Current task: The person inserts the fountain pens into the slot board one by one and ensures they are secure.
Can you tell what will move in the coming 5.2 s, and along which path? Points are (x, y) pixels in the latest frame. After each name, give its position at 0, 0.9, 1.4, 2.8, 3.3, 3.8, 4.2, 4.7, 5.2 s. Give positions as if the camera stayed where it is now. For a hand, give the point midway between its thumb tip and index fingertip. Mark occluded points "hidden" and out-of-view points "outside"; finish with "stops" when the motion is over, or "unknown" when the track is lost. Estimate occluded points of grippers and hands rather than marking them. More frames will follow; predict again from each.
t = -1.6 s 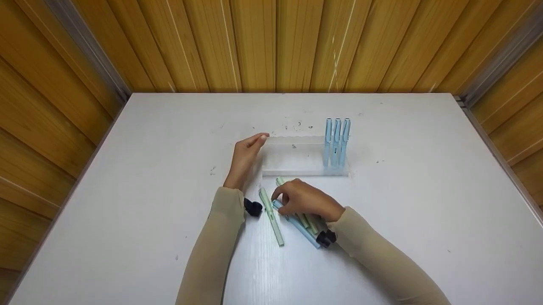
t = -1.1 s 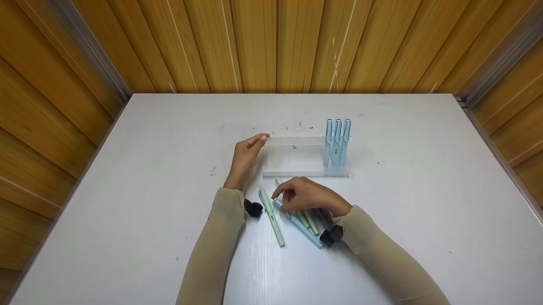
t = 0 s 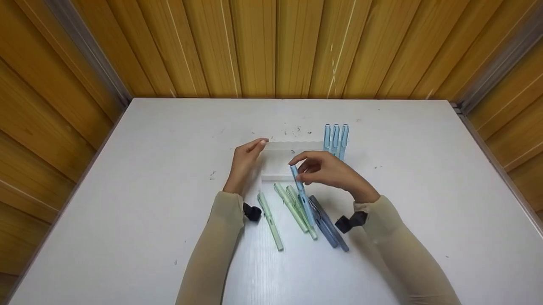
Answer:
light blue fountain pen: (302, 195) (319, 154) (323, 146) (319, 152) stops
right hand: (297, 175) (325, 134) (332, 129) (325, 139) (325, 138) (324, 137) stops

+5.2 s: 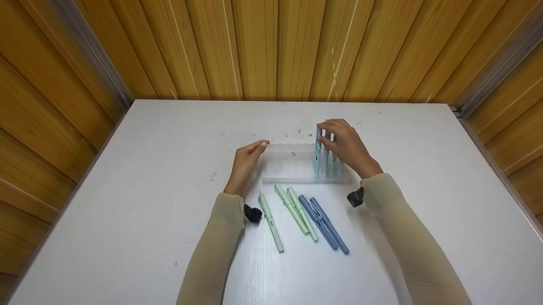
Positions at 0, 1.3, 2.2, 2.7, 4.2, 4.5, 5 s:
right hand: (321, 136) (311, 167) (317, 199) (316, 207) (317, 208) (318, 209) (319, 203)

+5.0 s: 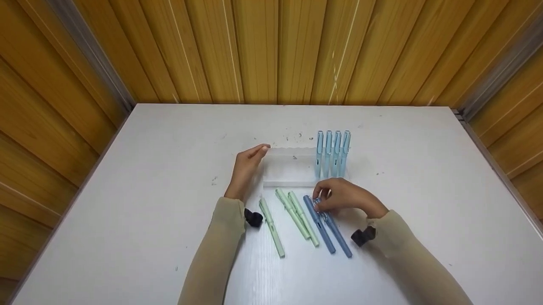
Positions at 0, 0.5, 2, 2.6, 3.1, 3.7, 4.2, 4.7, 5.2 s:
dark blue fountain pen: (333, 228) (332, 220) (320, 163) (316, 153) (314, 152) stops
right hand: (321, 207) (319, 199) (324, 142) (326, 132) (322, 135) (319, 141) (317, 143) stops

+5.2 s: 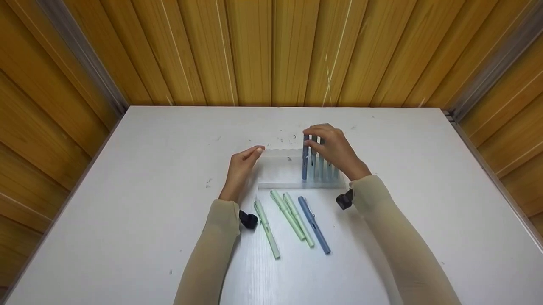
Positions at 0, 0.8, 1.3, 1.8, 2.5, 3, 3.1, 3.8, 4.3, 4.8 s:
right hand: (308, 141) (309, 140) (311, 142) (317, 149) (311, 191) (309, 202) (309, 203) (307, 207) (304, 209) (305, 211)

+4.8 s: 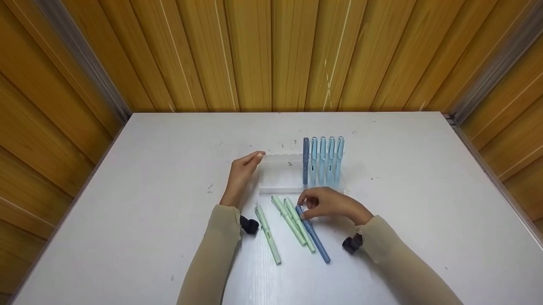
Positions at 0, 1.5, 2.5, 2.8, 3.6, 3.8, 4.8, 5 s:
dark blue fountain pen: (313, 234) (321, 227) (318, 208) (315, 202) (308, 175) (306, 168) (299, 159) (299, 160)
right hand: (305, 216) (306, 212) (306, 190) (307, 183) (307, 156) (309, 148) (305, 142) (304, 143)

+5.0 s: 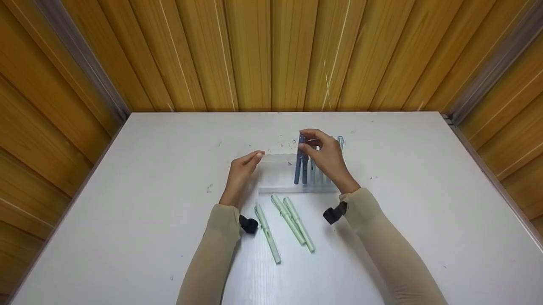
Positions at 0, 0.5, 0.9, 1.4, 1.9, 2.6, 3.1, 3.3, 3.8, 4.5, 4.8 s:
right hand: (304, 142) (303, 146) (302, 148) (299, 150) (300, 148) (300, 146) (299, 145) (299, 146) (291, 168) (291, 200) (291, 205)

